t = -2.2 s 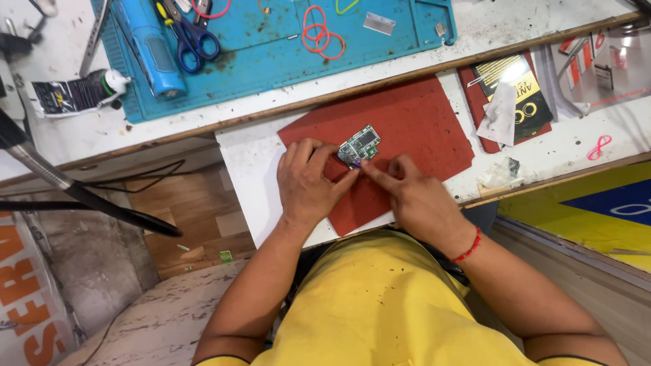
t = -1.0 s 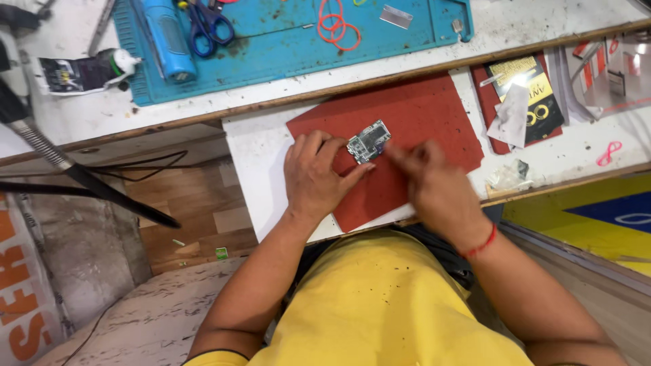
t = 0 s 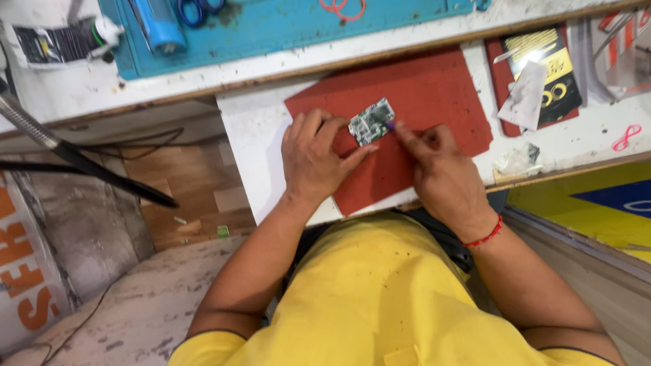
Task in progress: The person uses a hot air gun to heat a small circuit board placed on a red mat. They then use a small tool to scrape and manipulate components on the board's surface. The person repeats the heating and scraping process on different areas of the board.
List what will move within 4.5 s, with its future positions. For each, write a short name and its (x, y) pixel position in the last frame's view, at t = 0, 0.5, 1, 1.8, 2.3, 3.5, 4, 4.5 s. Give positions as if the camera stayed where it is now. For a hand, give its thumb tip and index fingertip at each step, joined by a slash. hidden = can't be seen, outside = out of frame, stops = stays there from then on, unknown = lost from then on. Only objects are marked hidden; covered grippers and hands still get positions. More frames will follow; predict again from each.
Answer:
purple toothbrush: (392, 126) (381, 134) (401, 116) (378, 143) (378, 134) (392, 117) (395, 112) (397, 117)
right hand: (423, 160)/(398, 126) (420, 156)/(393, 125) (427, 158)/(401, 123) (421, 168)/(389, 135) (421, 159)/(388, 129) (421, 162)/(392, 126) (430, 146)/(393, 122) (445, 122)/(399, 116)

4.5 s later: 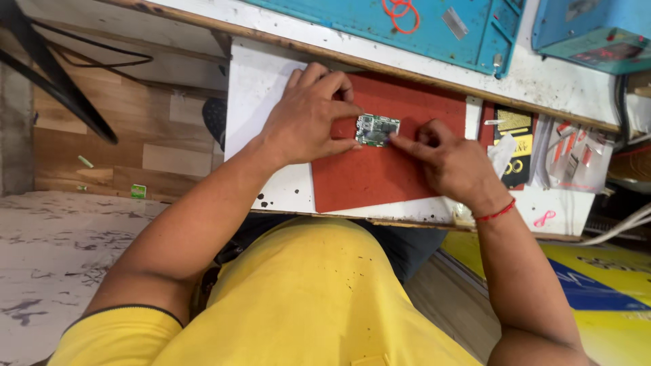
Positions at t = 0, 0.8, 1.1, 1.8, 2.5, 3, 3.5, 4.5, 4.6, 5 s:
purple toothbrush: (390, 134) (390, 126) (381, 141) (397, 135) (404, 134) (396, 134) (394, 131) (383, 138) (382, 136) (380, 150)
left hand: (353, 150)/(356, 116) (358, 151)/(359, 116) (361, 150)/(357, 116) (366, 160)/(356, 121) (361, 158)/(354, 123) (362, 155)/(356, 123) (359, 153)/(354, 123) stops
right hand: (428, 155)/(393, 134) (425, 147)/(392, 123) (411, 170)/(392, 136) (411, 174)/(399, 137) (414, 170)/(405, 135) (409, 173)/(397, 135) (404, 172)/(393, 135) (405, 171)/(394, 135) (400, 171)/(387, 138) (393, 193)/(389, 143)

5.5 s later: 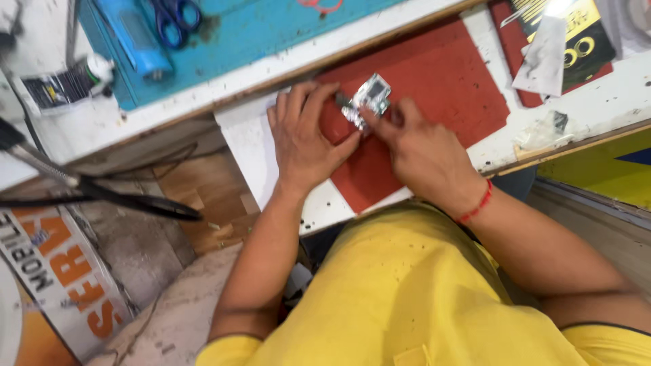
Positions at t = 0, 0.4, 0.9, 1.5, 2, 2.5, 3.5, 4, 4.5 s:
small green circuit board: (367, 101) (365, 98) (365, 100) (362, 99) (359, 105) (358, 107) (352, 101) (350, 112) (352, 107)
purple toothbrush: (357, 108) (390, 85) (386, 96) (360, 108) (399, 75) (374, 85) (365, 125) (360, 89) (374, 110)
left hand: (360, 137)/(335, 89) (362, 133)/(344, 104) (362, 134)/(341, 108) (358, 130)/(337, 107) (351, 134)/(331, 109) (354, 133)/(332, 108) (356, 134)/(326, 112) stops
right hand: (403, 139)/(368, 110) (423, 129)/(388, 101) (423, 124)/(391, 91) (409, 135)/(373, 102) (442, 91)/(390, 84) (428, 81)/(377, 81) (414, 152)/(381, 109) (406, 133)/(369, 97) (407, 143)/(370, 110)

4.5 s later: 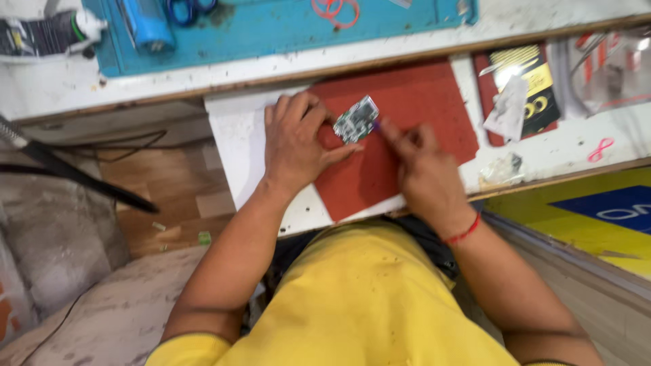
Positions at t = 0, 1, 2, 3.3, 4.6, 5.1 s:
purple toothbrush: (376, 125) (365, 127) (381, 126) (355, 129) (374, 126) (427, 109)
left hand: (356, 149)/(331, 123) (357, 152)/(334, 126) (357, 154)/(334, 128) (351, 146)/(337, 110) (350, 141)/(332, 116) (321, 143)/(296, 112)
right hand: (402, 159)/(374, 124) (405, 153)/(381, 119) (406, 160)/(383, 128) (398, 165)/(366, 131) (411, 156)/(386, 121) (443, 121)/(443, 96)

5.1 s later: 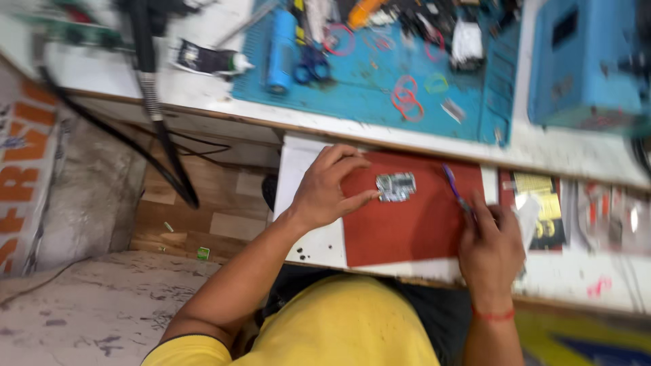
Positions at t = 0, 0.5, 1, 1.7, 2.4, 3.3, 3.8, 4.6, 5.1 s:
purple toothbrush: (460, 198) (474, 195) (488, 197) stops
black hot air gun with hose: (142, 41) (142, 41) (331, 167) (322, 193) (337, 196) (337, 189) (338, 198) (332, 195) (340, 201)
left hand: (370, 192)/(361, 163) (121, 54)/(153, 43) (300, 161)/(307, 155) (353, 181)/(365, 176) (369, 193)/(375, 178) (376, 191)/(378, 177) (374, 197)/(378, 180) stops
right hand: (467, 215)/(473, 195) (450, 229)/(464, 209) (473, 214)/(487, 182) (421, 205)/(431, 181) (419, 206)/(419, 177) (416, 207)/(423, 176) (414, 206)/(421, 176) (422, 203)/(421, 180) (432, 205)/(428, 180)

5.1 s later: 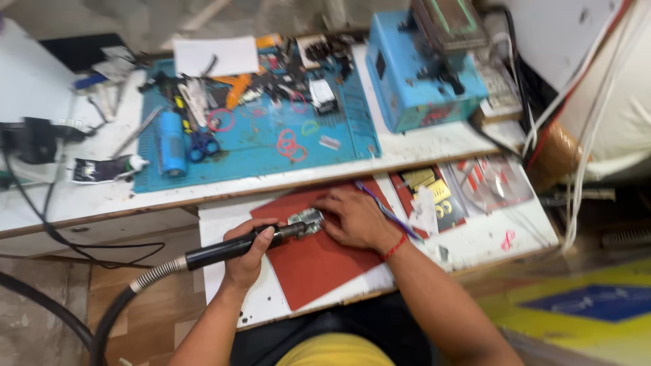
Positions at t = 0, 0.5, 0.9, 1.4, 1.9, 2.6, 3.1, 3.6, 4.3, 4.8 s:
small green circuit board: (306, 222) (301, 218) (297, 221) (286, 223) (288, 221) (288, 220) (288, 215) stops
black hot air gun with hose: (242, 245) (240, 249) (235, 250) (230, 248) (227, 246) (232, 248) (224, 238) (231, 242) (234, 247) (226, 241)
left hand: (268, 229)/(275, 221) (270, 231)/(275, 222) (264, 232)/(268, 221) (261, 235)/(262, 223) (259, 231)/(260, 219) stops
right hand: (325, 222)/(314, 204) (320, 220)/(313, 203) (317, 223)/(308, 206) (305, 223)/(293, 207) (307, 221)/(295, 206) (307, 217)/(295, 203) stops

